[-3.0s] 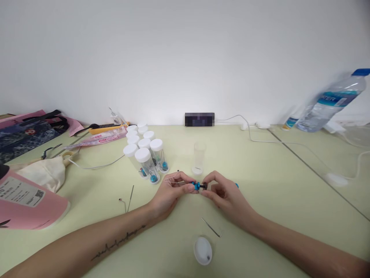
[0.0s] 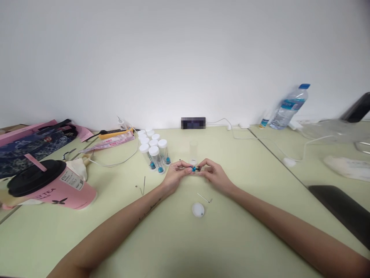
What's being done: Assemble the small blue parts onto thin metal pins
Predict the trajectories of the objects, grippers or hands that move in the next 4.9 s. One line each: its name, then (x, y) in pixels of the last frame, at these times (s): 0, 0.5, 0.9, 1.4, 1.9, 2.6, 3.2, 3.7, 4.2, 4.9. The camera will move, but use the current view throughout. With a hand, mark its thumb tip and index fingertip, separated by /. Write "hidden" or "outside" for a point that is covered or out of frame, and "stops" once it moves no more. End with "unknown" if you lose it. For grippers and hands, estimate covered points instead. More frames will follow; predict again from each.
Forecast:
right hand: (200, 173)/(201, 170) (200, 172)/(200, 167) (199, 173)/(201, 171) (200, 166)/(200, 180) (207, 160)/(199, 168) (208, 159)/(197, 167) (208, 159)/(197, 167) (208, 159)/(198, 169) (199, 168)/(198, 169) (197, 171)/(199, 165)

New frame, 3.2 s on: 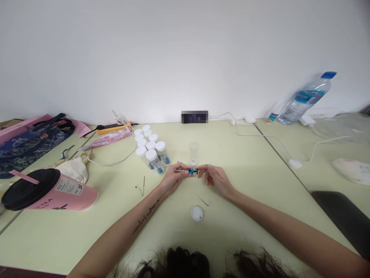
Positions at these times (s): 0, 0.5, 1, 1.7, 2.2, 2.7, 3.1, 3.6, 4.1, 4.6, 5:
right hand: (209, 165)/(196, 170) (208, 164)/(197, 172) (198, 173)/(197, 173) (197, 175)/(199, 168) (201, 167)/(201, 179) (207, 163)/(198, 171) (207, 163)/(200, 177) (200, 170)/(197, 174) (198, 173)/(198, 176) (197, 174)/(200, 172) (196, 176)/(197, 173)

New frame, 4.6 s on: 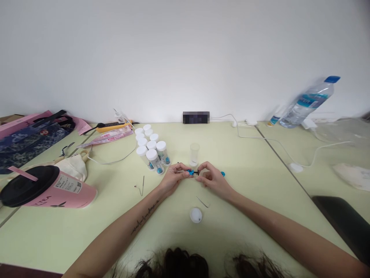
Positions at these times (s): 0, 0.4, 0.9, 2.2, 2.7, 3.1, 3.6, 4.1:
right hand: (197, 176)/(200, 173) (196, 177)/(198, 174) (199, 171)/(202, 182) (199, 172)/(202, 184) (197, 175)/(199, 179) (196, 177)/(199, 178) (197, 177)/(200, 179) (197, 176)/(201, 182)

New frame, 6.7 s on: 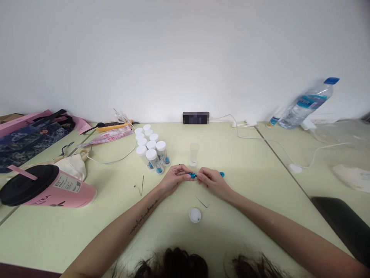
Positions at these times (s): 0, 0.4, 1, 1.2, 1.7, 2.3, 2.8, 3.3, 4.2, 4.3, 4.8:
right hand: (198, 173)/(201, 182) (198, 173)/(201, 185) (198, 173)/(202, 185) (199, 173)/(202, 186) (197, 176)/(199, 178) (197, 175)/(200, 182) (197, 176)/(200, 181) (197, 179)/(199, 176) (197, 176)/(198, 177) (196, 177)/(198, 175) (197, 176)/(200, 177)

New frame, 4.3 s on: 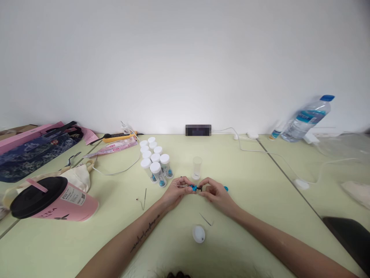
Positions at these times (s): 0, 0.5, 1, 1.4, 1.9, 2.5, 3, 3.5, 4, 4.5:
right hand: (199, 191)/(200, 189) (200, 190)/(203, 191) (203, 186)/(205, 198) (206, 182)/(204, 189) (206, 181)/(204, 193) (204, 183)/(203, 198) (200, 190)/(202, 189) (201, 191)/(201, 187) (200, 189)/(201, 191) (209, 180)/(200, 185)

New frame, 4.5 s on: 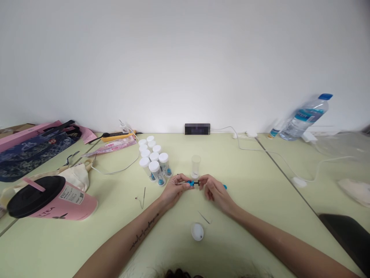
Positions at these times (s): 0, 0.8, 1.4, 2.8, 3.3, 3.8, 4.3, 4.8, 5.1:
right hand: (208, 179)/(198, 184) (209, 178)/(200, 186) (209, 178)/(200, 189) (198, 189)/(201, 188) (202, 185)/(201, 187) (199, 189)/(201, 192) (208, 178)/(200, 186) (208, 178)/(200, 188) (209, 177)/(199, 182)

